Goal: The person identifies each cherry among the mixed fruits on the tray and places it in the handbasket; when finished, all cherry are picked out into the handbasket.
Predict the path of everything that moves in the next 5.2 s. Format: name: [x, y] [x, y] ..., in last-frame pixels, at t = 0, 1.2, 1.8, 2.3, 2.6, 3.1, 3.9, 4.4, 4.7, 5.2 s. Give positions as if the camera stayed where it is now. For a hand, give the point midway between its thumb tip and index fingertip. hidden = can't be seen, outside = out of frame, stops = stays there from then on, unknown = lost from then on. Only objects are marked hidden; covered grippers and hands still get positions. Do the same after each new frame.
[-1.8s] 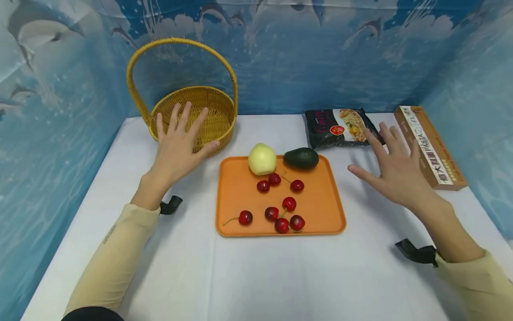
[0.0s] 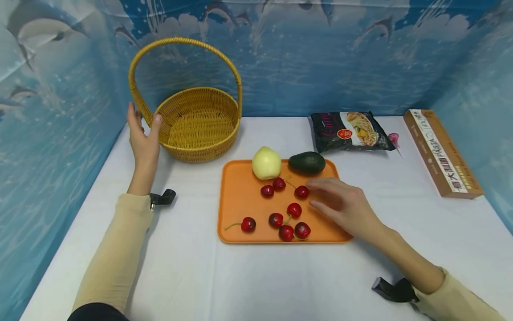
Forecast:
red cherry: [301, 192] [305, 198] [306, 195] [278, 167] [252, 148] [224, 128] [216, 136] [215, 149] stops
left hand: [153, 107] [165, 129] stops
right hand: [318, 197] [311, 201] [311, 198] [285, 171] [257, 150] [229, 130] [220, 133] [233, 139] [238, 159] [245, 198]

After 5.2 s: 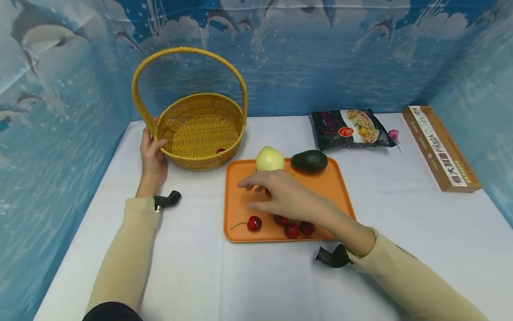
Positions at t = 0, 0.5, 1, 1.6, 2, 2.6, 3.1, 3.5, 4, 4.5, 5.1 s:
red cherry: [254, 224] [254, 224] [252, 223] [249, 216] [241, 189] [221, 139] [217, 140] [181, 136] stops
right hand: [251, 199] [259, 221] [258, 224] [256, 219] [247, 193] [228, 140] [225, 138] [241, 146] [283, 173] [291, 182] [289, 189]

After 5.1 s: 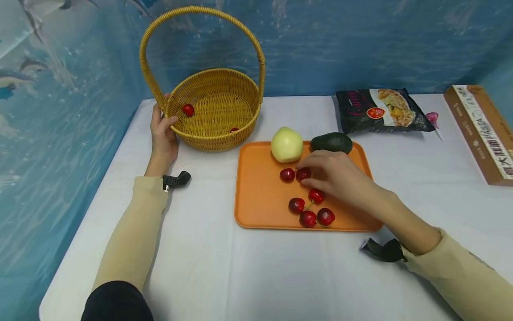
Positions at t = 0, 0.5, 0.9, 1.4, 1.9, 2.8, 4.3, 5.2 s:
red cherry: [303, 175] [306, 176] [306, 173] [294, 158] [259, 120] [237, 126] stops
red cherry: [287, 175] [287, 175] [287, 175] [287, 175] [287, 175] [287, 175] [283, 171] [271, 185]
right hand: [308, 177] [309, 179] [311, 177] [298, 160] [262, 122] [269, 122] [292, 177] [277, 189]

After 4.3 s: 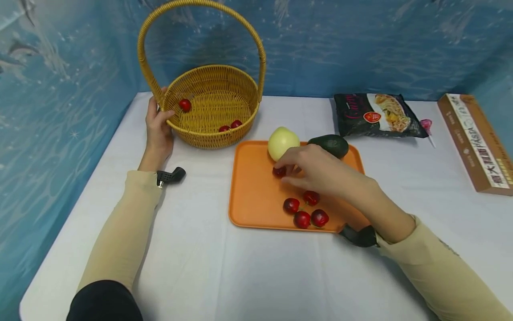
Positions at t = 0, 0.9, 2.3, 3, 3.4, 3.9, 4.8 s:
red cherry: [280, 171] [268, 184] [235, 117] stops
right hand: [288, 177] [274, 189] [242, 120] [260, 121] [276, 157] [283, 198] [291, 200]

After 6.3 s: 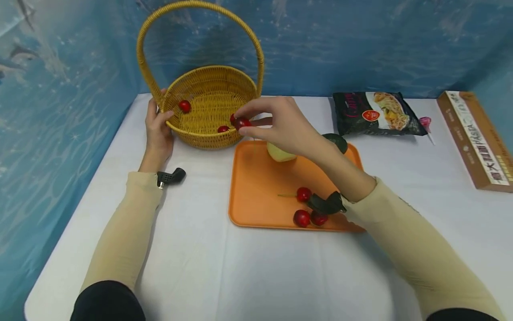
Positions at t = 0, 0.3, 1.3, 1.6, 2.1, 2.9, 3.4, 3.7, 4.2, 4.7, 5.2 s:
red cherry: [243, 124] [231, 111] [196, 105] stops
red cherry: [304, 194] [304, 194] [304, 194] [304, 194] [304, 194] [304, 194] [304, 194] [303, 197] [304, 194] [295, 163] [252, 120]
right hand: [247, 126] [233, 110] [236, 125] [257, 140] [295, 166] [321, 183] [310, 193] [308, 198] [309, 197] [302, 166] [256, 122]

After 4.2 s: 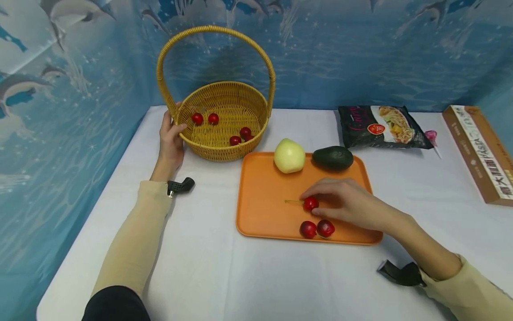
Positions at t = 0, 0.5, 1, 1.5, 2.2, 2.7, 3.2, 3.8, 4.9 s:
red cherry: [311, 203] [303, 173] [260, 132] [240, 124] [226, 146] stops
red cherry: [308, 230] [308, 230] [308, 230] [308, 230] [308, 230] [308, 230] [308, 230] [308, 230] [305, 214]
right hand: [316, 207] [309, 177] [265, 134] [244, 123] [251, 136] [280, 170] [304, 206] [305, 230] [306, 216]

